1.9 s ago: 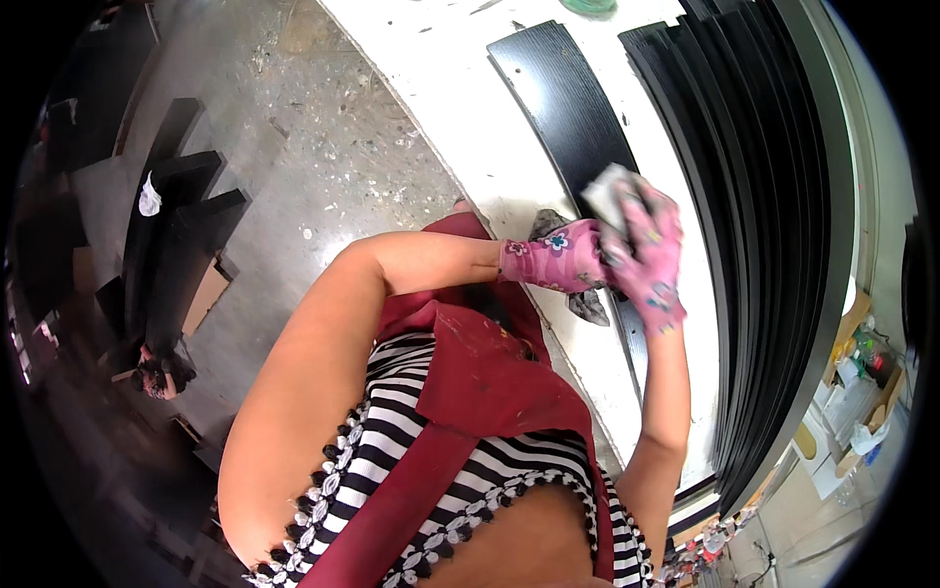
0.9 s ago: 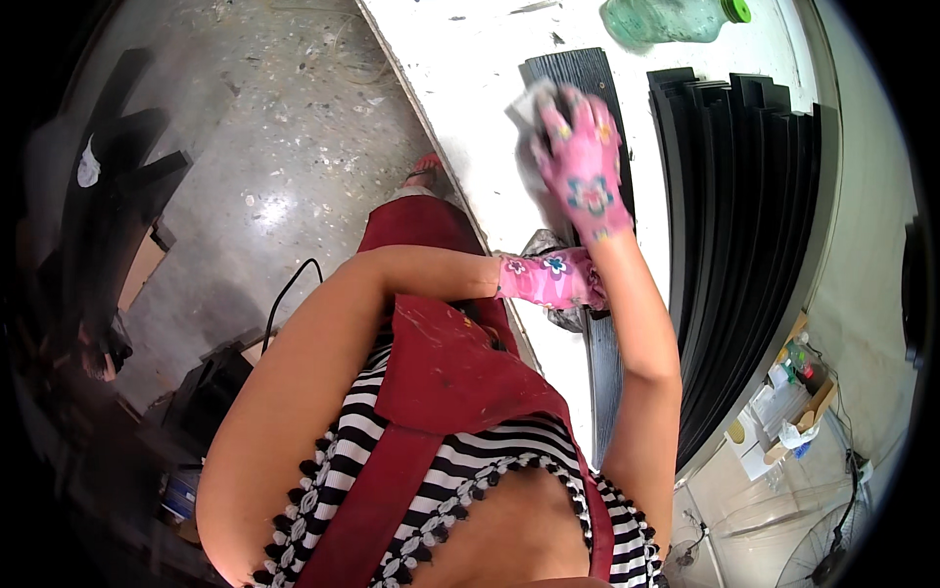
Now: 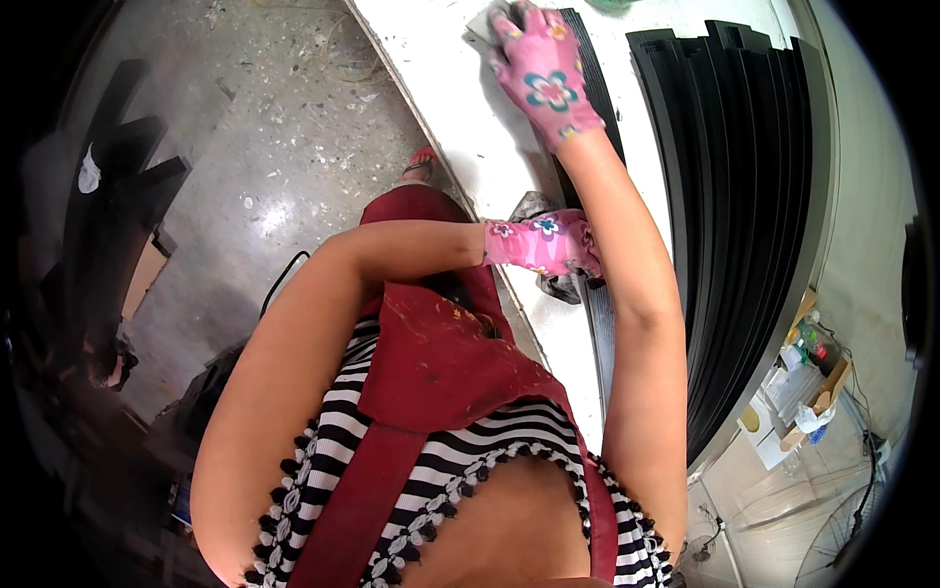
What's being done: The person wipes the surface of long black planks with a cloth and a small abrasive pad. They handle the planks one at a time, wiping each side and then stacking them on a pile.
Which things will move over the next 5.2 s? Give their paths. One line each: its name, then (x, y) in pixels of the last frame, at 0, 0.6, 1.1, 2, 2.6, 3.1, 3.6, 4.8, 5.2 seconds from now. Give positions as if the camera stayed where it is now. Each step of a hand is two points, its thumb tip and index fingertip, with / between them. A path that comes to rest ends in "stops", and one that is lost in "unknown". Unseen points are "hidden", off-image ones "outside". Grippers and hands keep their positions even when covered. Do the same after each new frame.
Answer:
grey cloth rag: (549, 243) (490, 274) (486, 290) (486, 294) (587, 315) (599, 356) (589, 191) (620, 178) (562, 26)
small grey abrasive pad: (488, 26) (530, 113) (579, 245) (573, 272) (643, 380) (650, 364) (653, 367) (647, 326) (645, 332)
left hand: (582, 268)/(610, 262) (477, 283)/(510, 257) (474, 283)/(507, 269) (483, 281)/(507, 270) (602, 307)/(620, 277) (595, 355)/(617, 368) (567, 197)/(607, 184) (597, 174)/(637, 171) (564, 26)/(584, 15)
right hand: (495, 55)/(498, 24) (528, 146)/(536, 106) (568, 267)/(584, 238) (556, 291)/(577, 276) (639, 383)/(654, 380) (648, 367)/(658, 370) (654, 363)/(661, 365) (643, 331)/(659, 333) (641, 334)/(658, 336)

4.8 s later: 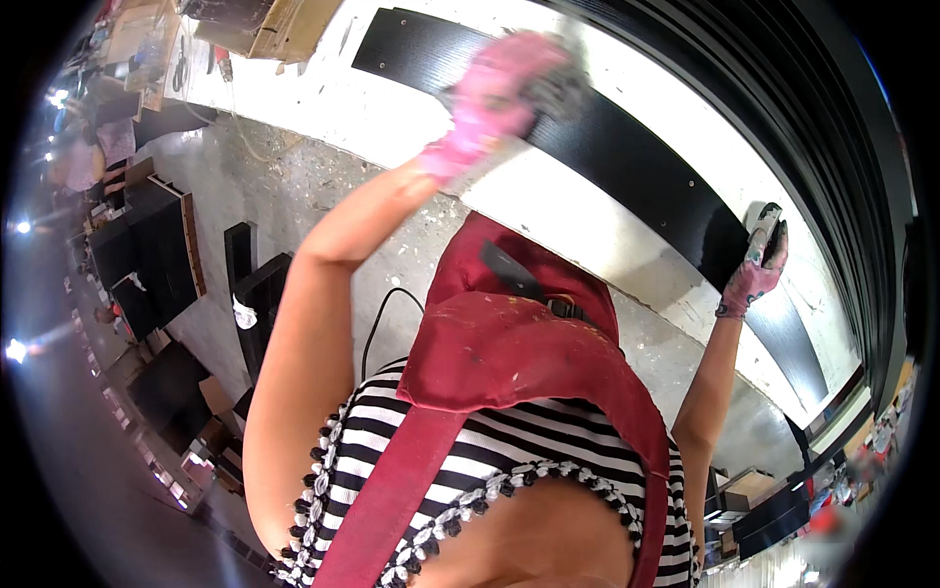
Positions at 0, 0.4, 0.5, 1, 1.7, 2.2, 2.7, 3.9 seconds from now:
grey cloth rag: (555, 81) (430, 13) (415, 6) (698, 250) (371, 90) (442, 73) (627, 175) (635, 133)
small grey abrasive pad: (765, 223) (767, 231) (765, 227) (762, 223) (768, 223) (745, 308) (713, 325) (725, 286)
left hand: (536, 96)/(557, 61) (428, 13)/outside (400, 11)/outside (687, 250)/(718, 247) (359, 93)/(342, 54) (421, 60)/(418, 26) (644, 182)/(694, 152) (660, 139)/(678, 124)
right hand: (762, 231)/(784, 225) (762, 236)/(784, 229) (762, 235)/(785, 228) (762, 227)/(784, 221) (765, 234)/(786, 222) (753, 338)/(759, 299) (719, 353)/(725, 313) (723, 301)/(739, 278)

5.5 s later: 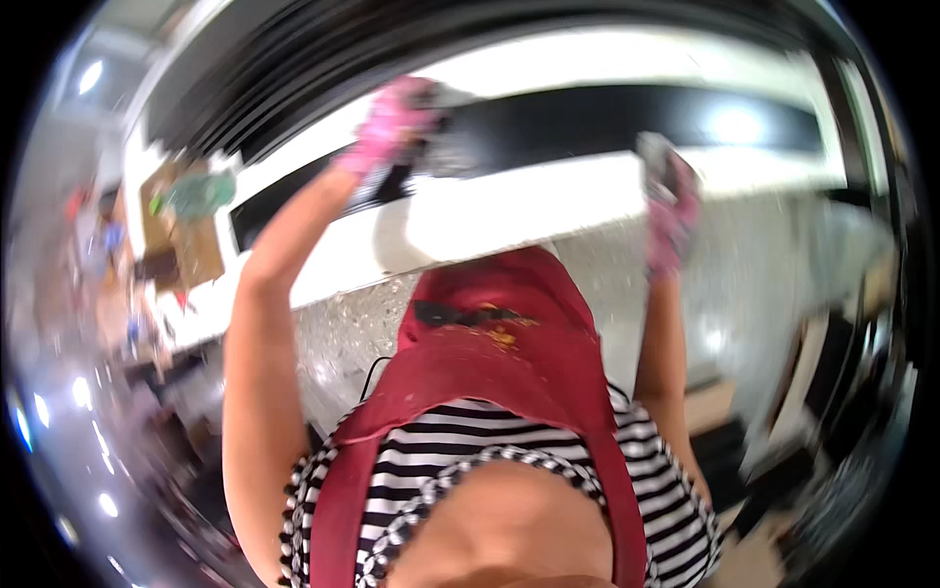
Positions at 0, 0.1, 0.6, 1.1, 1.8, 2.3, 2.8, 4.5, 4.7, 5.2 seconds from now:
grey cloth rag: (429, 144) (446, 142) (530, 154) (281, 201) (270, 207) (214, 241) (203, 255) (436, 178) (344, 202) (262, 229)
small grey abrasive pad: (655, 159) (653, 153) (645, 87) (664, 83) (346, 212) (254, 244) (259, 244) (499, 77) stops
left hand: (421, 122)/(419, 96) (451, 116)/(450, 88) (544, 156)/(535, 108) (276, 215)/(251, 198) (255, 217)/(249, 195) (202, 253)/(207, 230) (191, 265)/(199, 244) (444, 171)/(423, 133) (350, 202)/(329, 174) (259, 236)/(237, 224)
right hand: (616, 165)/(632, 134) (646, 161)/(652, 135) (642, 94)/(657, 75) (657, 84)/(672, 74) (373, 216)/(336, 210) (271, 251)/(256, 246) (278, 244)/(256, 242) (484, 77)/(503, 55) stops

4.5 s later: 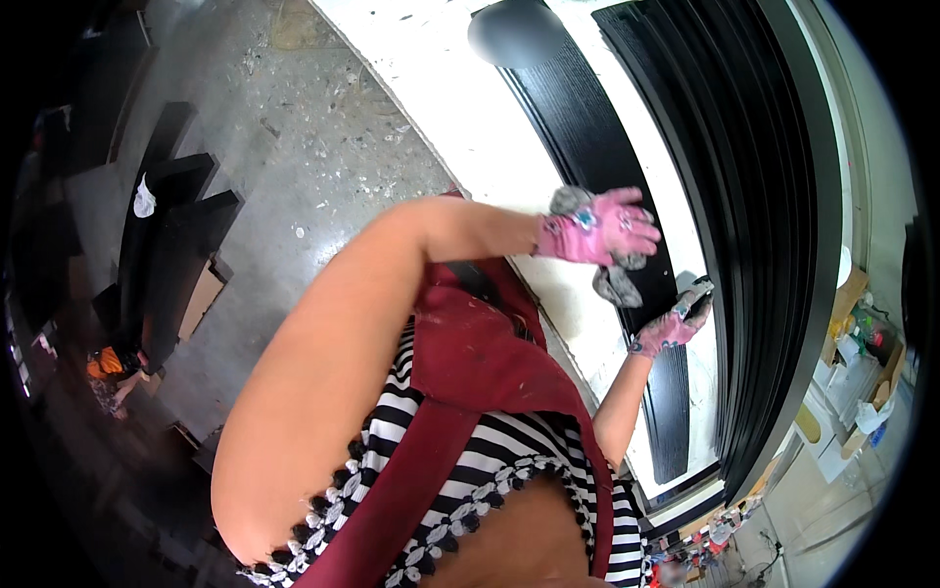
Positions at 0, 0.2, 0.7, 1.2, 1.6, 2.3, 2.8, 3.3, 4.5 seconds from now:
grey cloth rag: (608, 257) (560, 146) (492, 20) (559, 95) (485, 8) (534, 38) (484, 11) outside outside
small grey abrasive pad: (693, 297) (692, 293) (693, 294) (694, 294) (694, 294) (690, 291) (684, 286) (690, 332) (655, 420)
long black plank: (629, 243) (629, 243) (629, 243) (629, 243) (629, 243) (629, 243) (629, 243) (631, 258) (604, 260)
left hand: (616, 265)/(652, 246) (558, 150)/(595, 128) (481, 19)/outside (539, 84)/(572, 54) (466, 11)/outside (532, 31)/(546, 11) outside outside outside
right hand: (695, 292)/(708, 295) (691, 292)/(707, 294) (691, 291)/(707, 293) (694, 291)/(707, 293) (691, 292)/(708, 293) (688, 289)/(705, 291) (676, 295)/(700, 293) (684, 337)/(712, 344) (655, 444)/(669, 419)

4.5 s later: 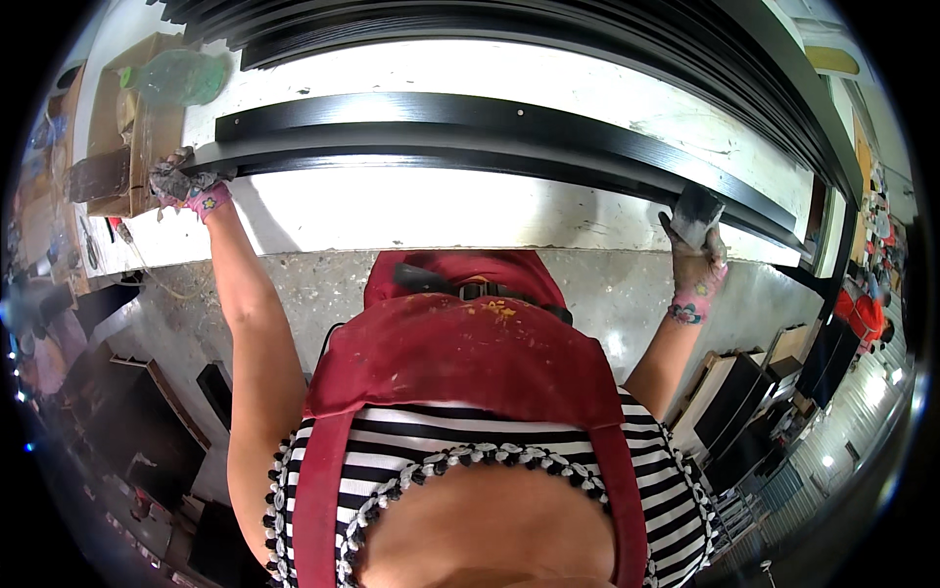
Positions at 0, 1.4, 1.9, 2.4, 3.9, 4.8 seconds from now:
grey cloth rag: (176, 179) (377, 77) (229, 110) (585, 131) (713, 240) (741, 217)
small grey abrasive pad: (696, 215) (702, 147) (700, 148) (688, 151) (492, 57) (484, 45)
long black plank: (507, 147) (526, 127) stops
left hand: (155, 170)/(167, 161) (354, 89)/(344, 73) (242, 119)/(225, 99) (576, 150)/(592, 101) (495, 70)/(491, 54) (484, 58)/(480, 39)
right hand: (718, 237)/(709, 200) (703, 138)/(708, 133) (702, 135)/(702, 140) (687, 148)/(702, 145) (715, 249)/(730, 233) (727, 216)/(740, 204)

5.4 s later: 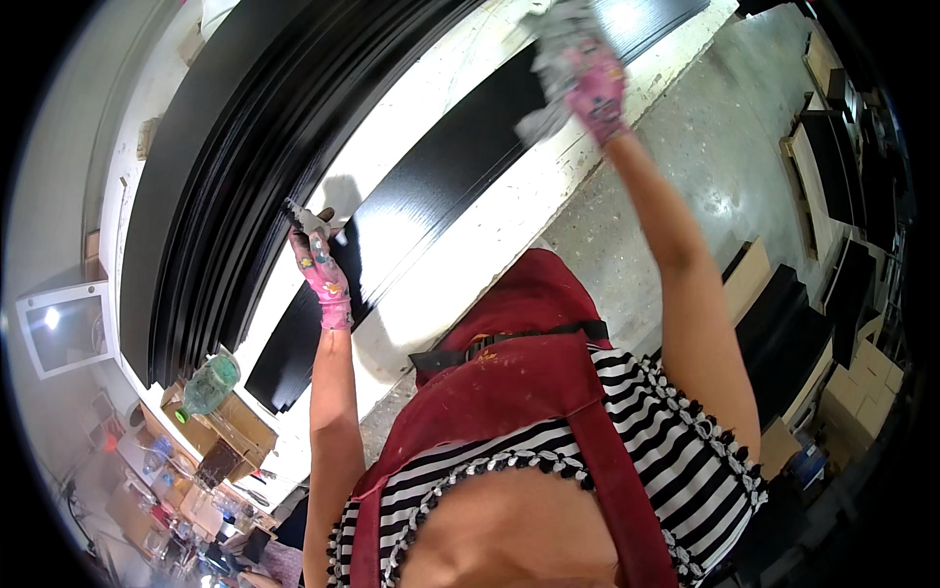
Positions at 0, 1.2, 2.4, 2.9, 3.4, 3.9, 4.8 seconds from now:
grey cloth rag: (558, 62) (430, 107) outside (456, 96) (666, 2) (664, 18) (565, 90)
small grey abrasive pad: (305, 219) (309, 212) (290, 255) (396, 130) (404, 130) (408, 124) (432, 94)
left hand: (314, 230)/(304, 213) (313, 222)/(300, 212) (309, 256)/(284, 248) (410, 135)/(377, 127) (421, 139)/(383, 123) (425, 135)/(394, 121) (435, 108)/(424, 100)
right hand: (560, 72)/(563, 37) (430, 184)/(411, 148) outside (476, 165)/(455, 123) (673, 11)/outside outside (597, 101)/(575, 88)

